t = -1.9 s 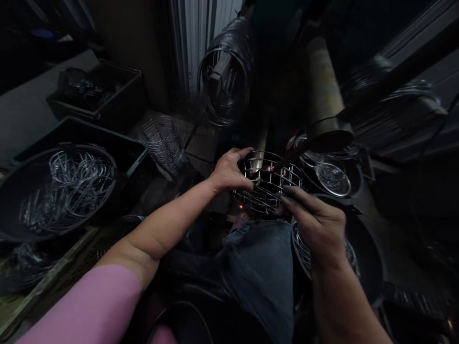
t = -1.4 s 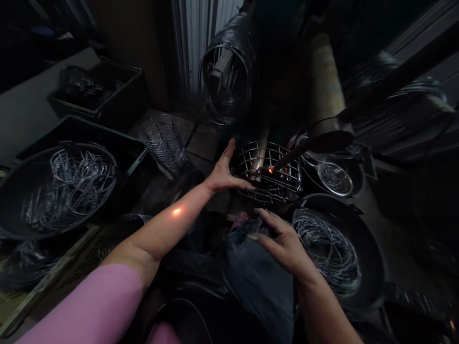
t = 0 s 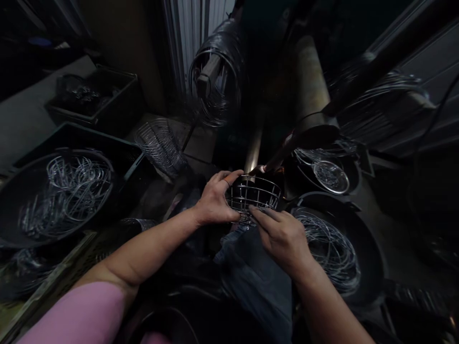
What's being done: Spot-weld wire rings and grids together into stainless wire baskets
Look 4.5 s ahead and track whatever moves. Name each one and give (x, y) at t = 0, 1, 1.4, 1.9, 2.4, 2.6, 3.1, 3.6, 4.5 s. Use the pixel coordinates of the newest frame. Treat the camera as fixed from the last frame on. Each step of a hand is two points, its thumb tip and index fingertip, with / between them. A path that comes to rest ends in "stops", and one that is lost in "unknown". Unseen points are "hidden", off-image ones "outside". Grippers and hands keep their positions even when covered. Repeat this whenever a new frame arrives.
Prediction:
oval wire basket: (253, 198) (254, 187) (253, 190) (254, 180) (255, 177) (247, 190) (243, 213) (255, 198) (251, 179)
left hand: (241, 212)/(244, 172) (245, 192)/(248, 155) (245, 195)/(248, 158) (251, 183)/(248, 147) (242, 195)/(229, 160) (231, 209)/(227, 163) (232, 229)/(239, 190) (243, 212)/(250, 175) (247, 183)/(255, 152)
right hand: (260, 216)/(249, 207) (265, 190)/(254, 185) (264, 194)/(253, 187) (279, 182)/(278, 167) (254, 233)/(245, 211) (240, 255)/(235, 239) (242, 235)/(233, 220) (256, 216)/(244, 209) (261, 181)/(254, 179)

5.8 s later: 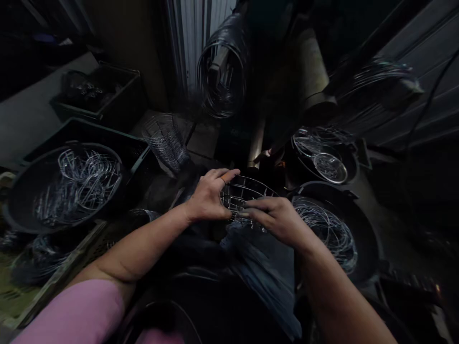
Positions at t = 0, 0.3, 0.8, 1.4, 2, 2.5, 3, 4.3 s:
oval wire basket: (248, 198) (254, 190) (264, 178) (267, 172) (265, 162) (264, 159) (248, 195) (260, 180)
left hand: (234, 211)/(239, 171) (236, 202)/(240, 164) (244, 191)/(248, 154) (250, 179)/(249, 143) (252, 168)/(252, 135) (250, 178)/(234, 148) (238, 209)/(241, 170) (251, 191)/(250, 156)
right hand: (244, 212)/(240, 217) (258, 210)/(249, 195) (265, 191)/(255, 185) (270, 175)/(261, 170) (276, 181)/(273, 169) (259, 234)/(255, 222) (268, 244)/(261, 236) (266, 193)/(257, 186)

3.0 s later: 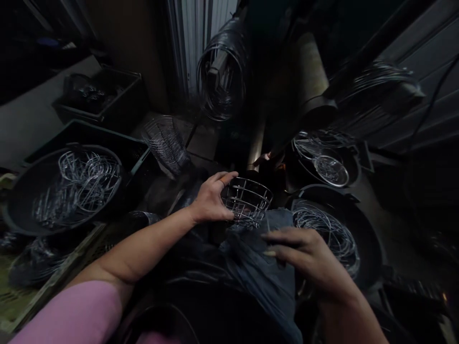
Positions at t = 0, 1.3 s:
oval wire basket: (247, 200) (258, 184)
left hand: (236, 213)/(240, 174) (250, 195)/(249, 160)
right hand: (267, 250)/(260, 242) (265, 197)/(256, 190)

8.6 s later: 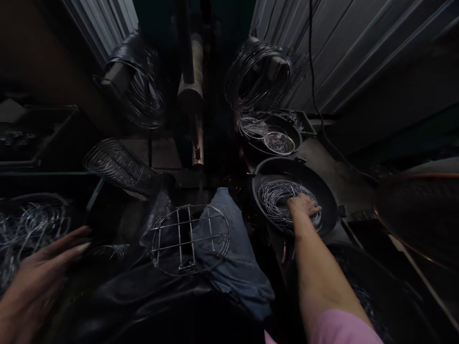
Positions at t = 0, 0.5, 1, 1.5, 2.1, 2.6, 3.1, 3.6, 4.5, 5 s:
oval wire basket: (189, 239) (201, 230) (199, 229) (203, 233) (202, 233) (198, 233) (195, 237) (196, 239) (187, 252) (166, 283)
oval wire ring: hidden (304, 173) (186, 240) (190, 239) (193, 239) (191, 240) (189, 243) (192, 241) (190, 246) (114, 278)
left hand: (94, 235)/(90, 227) (151, 258)/(158, 224) (137, 239)/(146, 224) (150, 240)/(154, 215) (157, 242)/(160, 211) (148, 250)/(157, 216) (153, 242)/(155, 211) (155, 247)/(160, 216) (146, 246)/(139, 215) outside
right hand: (293, 200)/(294, 199) (346, 204)/(350, 184) (195, 202)/(192, 202) (216, 231)/(222, 216) (224, 234)/(221, 221) (224, 240)/(225, 223) (218, 235)/(222, 221) (225, 235)/(222, 223) (225, 246)/(228, 225) (175, 261)/(188, 215)

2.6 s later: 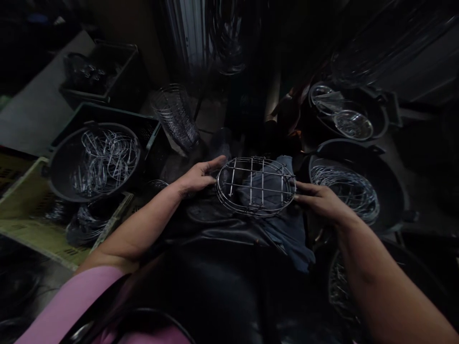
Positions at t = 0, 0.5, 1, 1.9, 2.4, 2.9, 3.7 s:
oval wire basket: (255, 185) (258, 185) (257, 187) (255, 193) (260, 202) (260, 202) (257, 191)
oval wire ring: (255, 186) (258, 186) (257, 187) (254, 190) (249, 175) (255, 184) (258, 187)
left hand: (220, 182)/(226, 158) (227, 176)/(226, 153) (225, 182)/(232, 158) (218, 179)/(214, 151) (177, 112)/(202, 68) (184, 150)/(195, 109) (229, 181)/(229, 143)
right hand: (289, 194)/(287, 182) (296, 184)/(294, 176) (291, 190)/(286, 180) (292, 198)/(291, 184) (294, 179)/(292, 151) (299, 177)/(294, 162) (295, 185)/(289, 174)

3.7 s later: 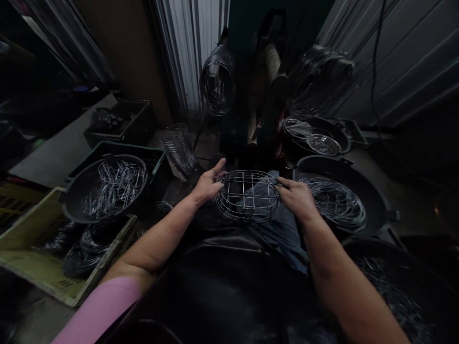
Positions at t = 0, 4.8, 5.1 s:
oval wire basket: (247, 194) hidden (250, 161)
right hand: (276, 187)/(272, 180) (345, 217)/(346, 209) (304, 177)/(296, 174)

